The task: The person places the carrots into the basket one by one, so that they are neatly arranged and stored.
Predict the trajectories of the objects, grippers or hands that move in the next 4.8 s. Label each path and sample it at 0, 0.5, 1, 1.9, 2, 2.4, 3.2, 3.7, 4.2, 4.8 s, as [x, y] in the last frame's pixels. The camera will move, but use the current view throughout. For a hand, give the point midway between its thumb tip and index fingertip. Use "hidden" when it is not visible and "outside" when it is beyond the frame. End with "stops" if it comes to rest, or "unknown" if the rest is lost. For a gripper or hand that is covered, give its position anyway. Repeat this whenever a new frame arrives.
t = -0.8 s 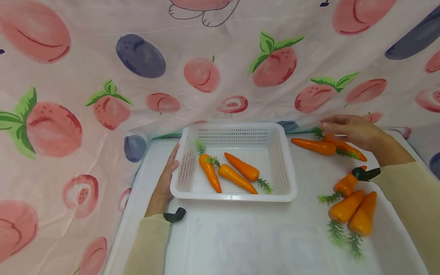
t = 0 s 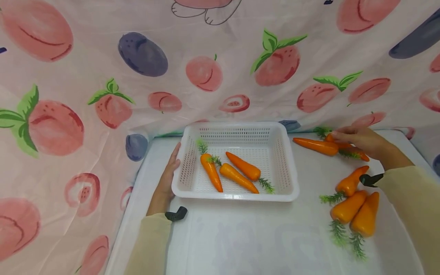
orange toy carrot with green leaves: [318, 147] [316, 148] [314, 149] [315, 149] [316, 149] [319, 147] [313, 139] [299, 140] [283, 145] [268, 145]
right hand: [333, 135] [325, 143] [319, 150] [320, 150] [321, 150] [325, 148] [320, 142] [307, 142] [291, 147] [275, 147]

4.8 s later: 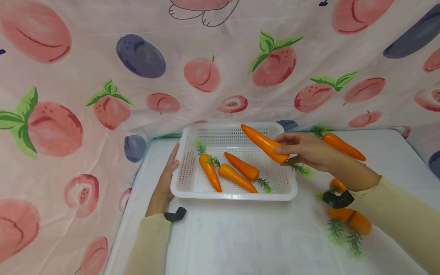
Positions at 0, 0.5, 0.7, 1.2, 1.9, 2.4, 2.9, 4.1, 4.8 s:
orange toy carrot with green leaves: [266, 144] [253, 141] [249, 141] [244, 139] [243, 139] [243, 140] [250, 159] stops
right hand: [273, 147] [261, 144] [257, 144] [252, 142] [251, 142] [251, 142] [254, 142] [280, 134] [312, 121]

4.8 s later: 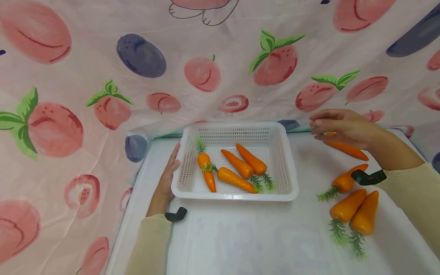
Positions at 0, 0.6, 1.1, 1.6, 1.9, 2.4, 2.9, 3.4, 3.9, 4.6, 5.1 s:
orange toy carrot with green leaves: [346, 148] [346, 148] [346, 148] [346, 148] [343, 149] [339, 151] [339, 151] [340, 147] [337, 148] [325, 148] [317, 152]
right hand: [313, 120] [331, 122] [336, 127] [341, 134] [337, 141] [336, 145] [337, 145] [337, 141] [334, 141] [323, 139] [314, 140]

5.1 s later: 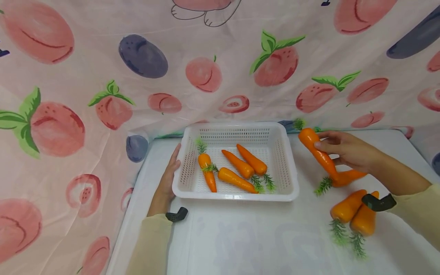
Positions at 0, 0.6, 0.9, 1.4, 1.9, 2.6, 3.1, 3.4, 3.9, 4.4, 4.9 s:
orange toy carrot with green leaves: [318, 152] [314, 149] [310, 147] [305, 146] [293, 145] [279, 138] [270, 137] [264, 137] [255, 136] [251, 138] [231, 165]
right hand: [314, 140] [310, 137] [307, 135] [302, 135] [290, 135] [274, 127] [267, 127] [261, 128] [251, 127] [248, 128] [247, 128]

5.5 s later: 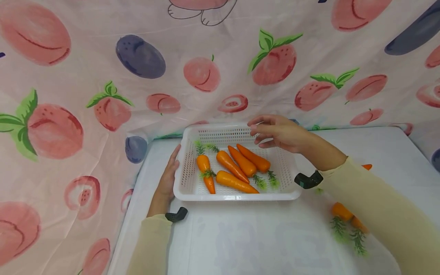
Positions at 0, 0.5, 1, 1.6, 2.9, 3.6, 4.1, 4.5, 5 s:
orange toy carrot with green leaves: [366, 167] [366, 167] [366, 167] [366, 167] [348, 176] [347, 175] [347, 174] [346, 171] [344, 168]
right hand: [251, 128] [277, 122] [309, 123] [330, 139] [339, 173] [337, 176] [338, 172] [336, 169] [333, 166]

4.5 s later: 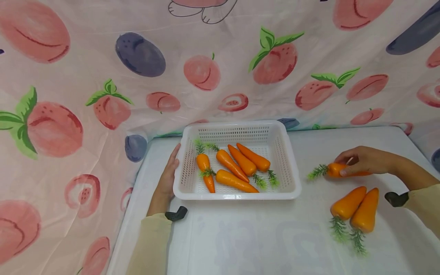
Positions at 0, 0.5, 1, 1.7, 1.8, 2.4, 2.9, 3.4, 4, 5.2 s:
orange toy carrot with green leaves: [346, 171] [344, 168] [343, 164] [341, 157] [339, 156] [321, 155] [309, 152] [298, 146] [286, 141] [258, 142]
right hand: [336, 169] [333, 166] [328, 161] [326, 150] [325, 147] [311, 137] [304, 133] [295, 130] [282, 125] [254, 127]

